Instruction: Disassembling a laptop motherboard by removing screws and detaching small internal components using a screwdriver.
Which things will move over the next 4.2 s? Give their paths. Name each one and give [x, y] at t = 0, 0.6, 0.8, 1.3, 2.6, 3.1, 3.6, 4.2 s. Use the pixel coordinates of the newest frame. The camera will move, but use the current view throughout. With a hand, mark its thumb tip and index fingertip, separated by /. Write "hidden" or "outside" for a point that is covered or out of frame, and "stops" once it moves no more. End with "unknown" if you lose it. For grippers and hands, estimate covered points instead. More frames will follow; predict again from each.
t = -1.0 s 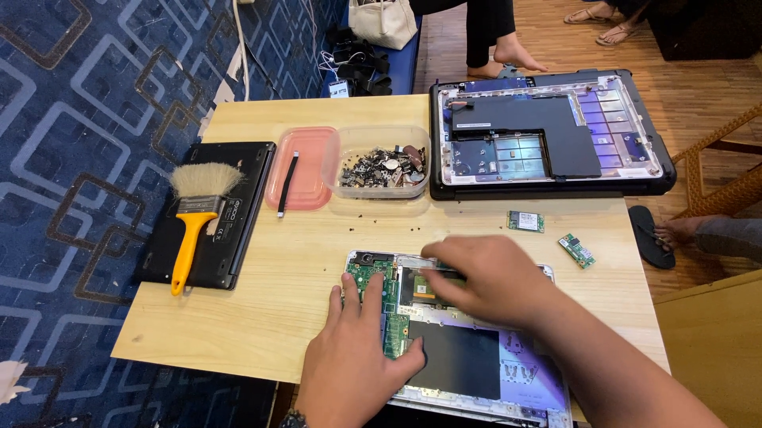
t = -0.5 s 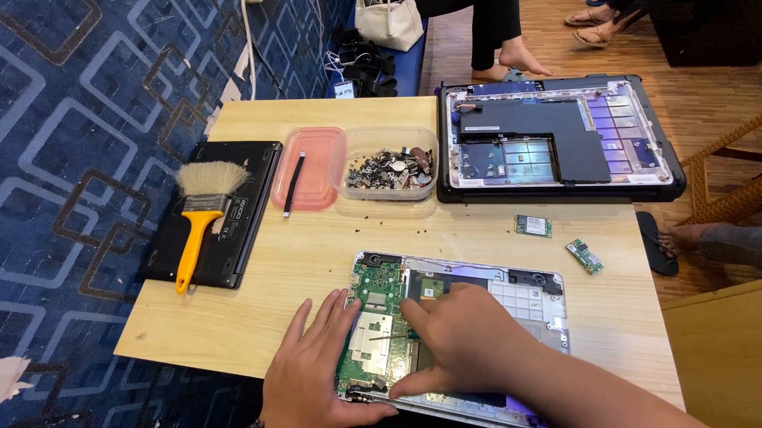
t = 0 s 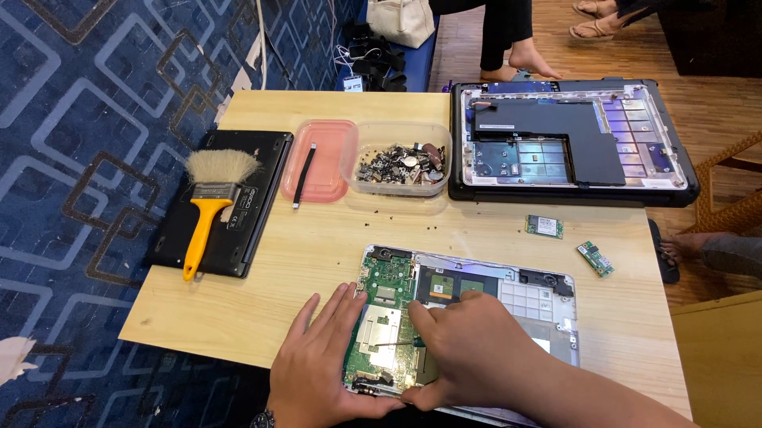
teal-handled screwdriver: [413, 342] [413, 339] [415, 339] [424, 330] [419, 330] [434, 289] [399, 308] [377, 302]
left hand: [407, 403]/[364, 293] [409, 398]/[351, 294] [407, 397]/[350, 292] [404, 399]/[354, 288] [402, 399]/[353, 289] [384, 362]/[352, 283] [352, 322]/[353, 304] [344, 326]/[346, 310]
right hand: [405, 400]/[432, 331] [404, 395]/[431, 330] [405, 395]/[433, 331] [409, 400]/[440, 334] [401, 397]/[438, 333] [434, 300]/[430, 285] [386, 326]/[389, 316] [366, 311]/[392, 313]

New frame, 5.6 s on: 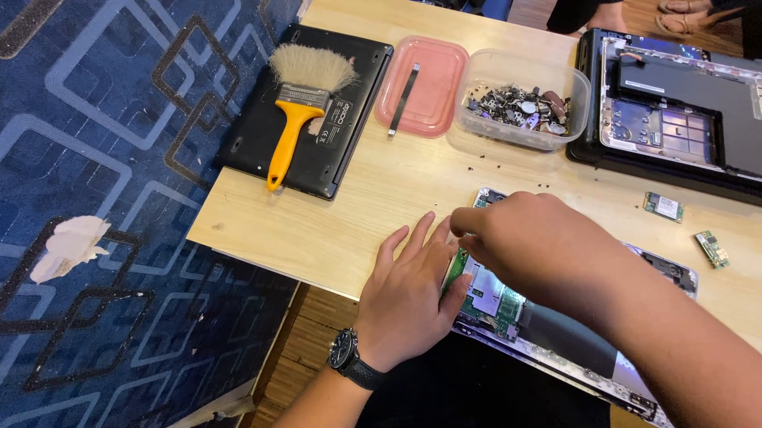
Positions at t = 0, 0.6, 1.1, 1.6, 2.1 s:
teal-handled screwdriver: hidden [478, 244] [502, 251] [528, 260] [729, 339]
left hand: [468, 276]/[459, 249] [473, 277]/[456, 228] [472, 273]/[456, 225] [469, 281]/[472, 253] [453, 249]/[459, 263]
right hand: [468, 245]/[477, 246] [491, 258]/[484, 253] [470, 242]/[504, 251] [503, 270]/[511, 261] [713, 327]/[715, 316]

